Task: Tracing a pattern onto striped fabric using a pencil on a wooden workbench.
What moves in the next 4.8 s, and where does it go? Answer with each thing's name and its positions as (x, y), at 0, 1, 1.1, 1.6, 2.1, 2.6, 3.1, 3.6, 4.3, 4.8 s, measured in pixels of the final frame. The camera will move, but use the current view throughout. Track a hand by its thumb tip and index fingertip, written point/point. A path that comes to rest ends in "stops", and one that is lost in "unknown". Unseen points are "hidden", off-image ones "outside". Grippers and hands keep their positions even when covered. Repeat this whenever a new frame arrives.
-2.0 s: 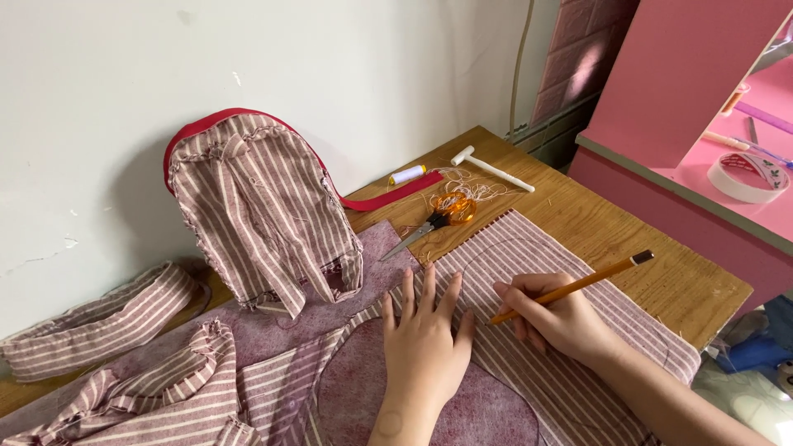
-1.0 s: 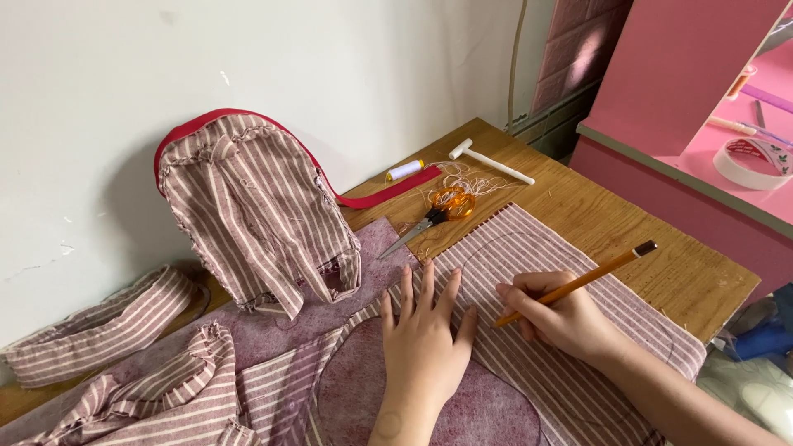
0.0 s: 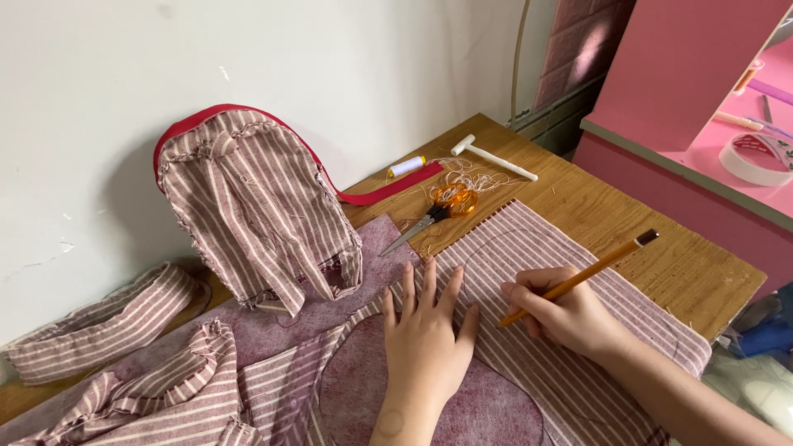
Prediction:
orange pencil with dark end: (577, 280) (576, 280) (576, 278) (575, 280) (575, 280) (597, 264) (561, 271) (550, 279) (550, 289) (555, 285)
right hand: (502, 288)/(509, 319) (502, 290)/(510, 321) (504, 291)/(510, 319) (505, 293)/(506, 316) (502, 295)/(512, 323) (518, 277)/(524, 299) (526, 265)/(509, 248) (547, 279)/(521, 267) (548, 287)/(522, 285) (552, 283)/(528, 282)

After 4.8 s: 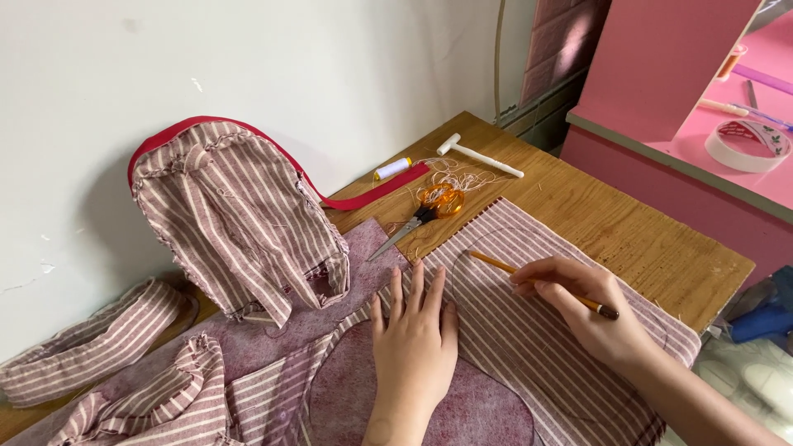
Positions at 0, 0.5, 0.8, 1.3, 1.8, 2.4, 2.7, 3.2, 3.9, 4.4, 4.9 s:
orange pencil with dark end: (541, 282) (551, 275) (553, 274) (557, 272) (562, 271) (568, 188) (579, 205) (577, 159) (549, 167) (545, 173) (543, 177)
right hand: (539, 281)/(515, 281) (547, 273)/(523, 271) (549, 271)/(525, 270) (552, 269)/(529, 269) (560, 270)/(536, 265) (551, 169)/(544, 182) (515, 197)/(525, 194) (531, 177)/(530, 192) (512, 190)/(510, 198) (511, 193)/(508, 198) (507, 201)/(503, 202)

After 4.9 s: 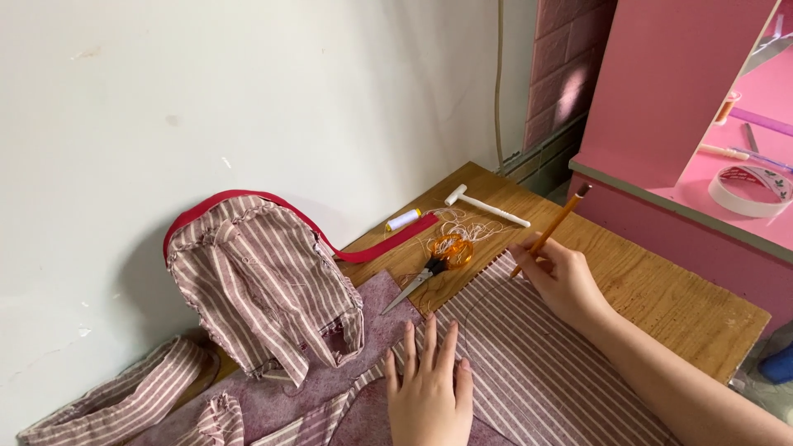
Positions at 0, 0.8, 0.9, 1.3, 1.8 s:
orange pencil with dark end: (550, 230) (554, 279) (539, 294) (535, 302) (535, 304)
right hand: (517, 254)/(513, 254) (493, 303)/(495, 303) (489, 305)/(484, 319) (478, 310)/(486, 344) (480, 313)/(488, 346)

